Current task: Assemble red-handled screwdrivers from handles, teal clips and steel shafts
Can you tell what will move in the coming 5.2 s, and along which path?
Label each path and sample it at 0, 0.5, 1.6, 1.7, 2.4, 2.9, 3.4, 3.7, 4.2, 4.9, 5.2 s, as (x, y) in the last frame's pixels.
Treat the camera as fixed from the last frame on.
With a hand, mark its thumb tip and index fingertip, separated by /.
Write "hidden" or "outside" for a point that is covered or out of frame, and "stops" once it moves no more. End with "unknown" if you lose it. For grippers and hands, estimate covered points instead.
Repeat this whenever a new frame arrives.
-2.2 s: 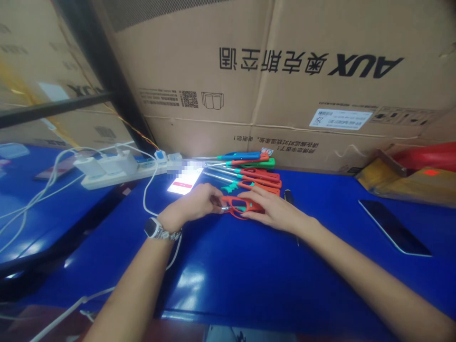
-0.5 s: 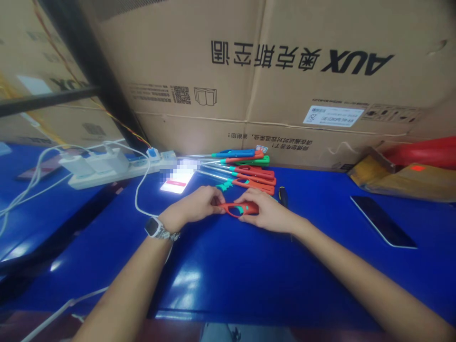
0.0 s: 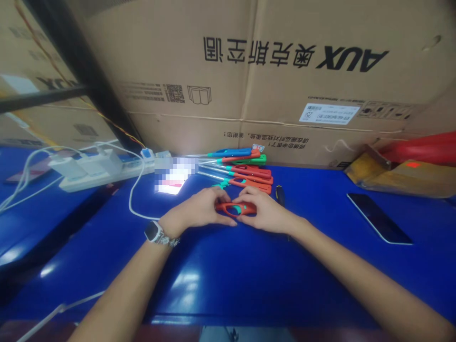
red-handled tool with steel shaft: (232, 209) (234, 209) (232, 202) (233, 202) (233, 198) (233, 197) (236, 182) (239, 188) (220, 203) (239, 215) (241, 194)
left hand: (236, 222)/(230, 207) (227, 214)/(230, 209) (234, 206)/(229, 204) (234, 205)/(230, 202) (230, 202)/(233, 195) (231, 200)/(233, 196) (228, 170)/(222, 171) (240, 172)/(247, 177) (230, 171)/(231, 185) (258, 199)/(255, 209) (255, 198)/(251, 205)
right hand: (237, 218)/(230, 207) (238, 219)/(232, 206) (239, 207)/(236, 201) (240, 208)/(240, 205) (245, 206)/(246, 205) (242, 204)/(238, 198) (242, 194)/(237, 193) (239, 197)/(231, 196) (249, 196)/(246, 212) (257, 176)/(252, 186) (258, 177)/(252, 183)

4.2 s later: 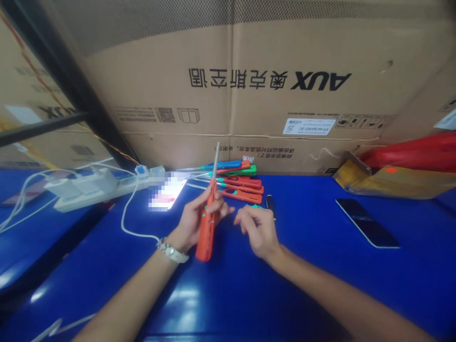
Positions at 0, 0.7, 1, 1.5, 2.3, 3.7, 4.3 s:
red-handled tool with steel shaft: (209, 219) (227, 229) (229, 208) (230, 207) (231, 208) (217, 210) (217, 204)
left hand: (217, 187)/(219, 200) (244, 213)/(243, 222) (241, 212)/(240, 218) (240, 212)/(241, 213) (236, 213)/(241, 210) (220, 185)/(223, 187) (216, 183)/(214, 189)
right hand: (236, 210)/(235, 226) (243, 190)/(240, 199) (243, 191)/(240, 196) (243, 193)/(240, 196) (239, 192)/(244, 199) (220, 221)/(227, 221) (226, 215)/(225, 216)

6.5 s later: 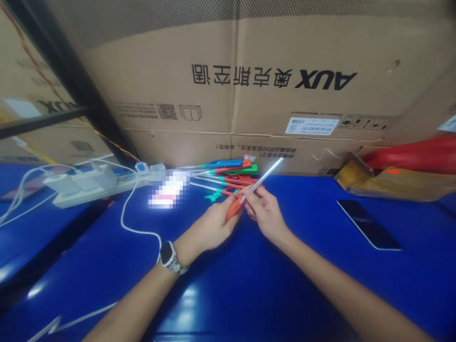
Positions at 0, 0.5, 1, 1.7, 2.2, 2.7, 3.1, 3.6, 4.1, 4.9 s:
left hand: (240, 212)/(241, 211) (236, 214)/(239, 211) (238, 212)/(235, 209) (239, 209)/(236, 211) (235, 208)/(229, 214) (236, 209)/(232, 207) (237, 209)/(237, 209) (239, 207)/(234, 219) (239, 208)/(240, 213) (234, 207)/(236, 205)
right hand: (245, 190)/(244, 195) (241, 194)/(241, 200) (234, 202)/(237, 200) (244, 192)/(248, 195) (244, 192)/(246, 193) (240, 196)/(244, 195) (239, 195)/(243, 195) (240, 193)/(244, 196) (241, 192)/(244, 197) (250, 187)/(252, 193)

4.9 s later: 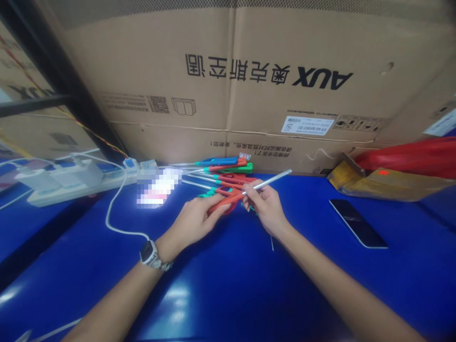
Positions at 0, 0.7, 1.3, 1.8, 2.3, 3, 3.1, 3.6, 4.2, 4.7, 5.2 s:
red-handled tool with steel shaft: (228, 202) (228, 203) (229, 211) (236, 201) (239, 200) (231, 214) (231, 213) (225, 202) (200, 216) (184, 198) (203, 200)
small teal collar cap: hidden hidden hidden hidden hidden hidden hidden hidden hidden (214, 193) (245, 166)
left hand: (228, 206)/(230, 205) (232, 204)/(229, 213) (236, 213)/(239, 218) (237, 213)/(239, 215) (241, 213)/(242, 219) (234, 194)/(231, 197) (233, 194)/(232, 197) (222, 188)/(222, 192) (204, 176)/(208, 192) (195, 187)/(192, 202) (211, 200)/(205, 211)
right hand: (244, 186)/(247, 192) (236, 190)/(237, 193) (235, 190)/(234, 195) (242, 186)/(237, 194) (240, 185)/(235, 197) (220, 201)/(223, 211) (219, 203)/(220, 211) (220, 205)/(225, 212) (211, 215)/(213, 221) (214, 198)/(209, 194) (237, 174)/(236, 171)

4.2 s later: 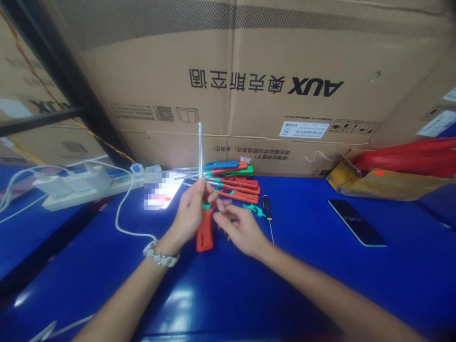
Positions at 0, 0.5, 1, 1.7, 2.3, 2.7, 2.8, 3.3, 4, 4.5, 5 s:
red-handled tool with steel shaft: (205, 216) (189, 200) (206, 202) (215, 206) (215, 206) (218, 206) (218, 203) (212, 198) (225, 198) (224, 202) (218, 222)
small teal collar cap: hidden (217, 195) (247, 169) (251, 179) (252, 177) (257, 177) (262, 172) hidden hidden hidden (229, 202)
left hand: (208, 178)/(212, 193) (200, 189)/(197, 204) (214, 202)/(208, 212) (218, 209)/(211, 218) (218, 210)/(211, 217) (221, 210)/(214, 217) (221, 209)/(214, 216) (203, 164)/(210, 178) (214, 182)/(223, 189) (213, 194)/(209, 212) (222, 232)/(221, 212)
right hand: (215, 215)/(217, 221) (217, 199)/(212, 196) (238, 176)/(237, 174) (252, 175)/(248, 174) (248, 177)/(248, 182) (249, 177)/(251, 183) (258, 170)/(258, 175) (230, 207)/(224, 199) (235, 208)/(226, 195) (241, 213)/(231, 201) (234, 228)/(225, 215)

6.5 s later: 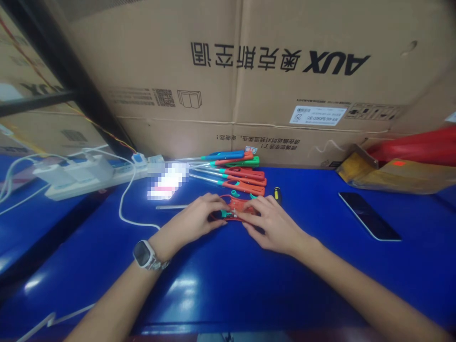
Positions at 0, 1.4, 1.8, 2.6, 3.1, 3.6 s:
left hand: (227, 222)/(234, 212) (209, 208)/(212, 211) (208, 206)/(214, 211) (204, 209)/(213, 210) (201, 211)/(214, 206) (190, 199)/(202, 195)
right hand: (245, 223)/(233, 216) (243, 228)/(232, 219) (243, 228)/(232, 219) (244, 227)/(232, 218) (246, 206)/(239, 204) (241, 198)/(243, 201)

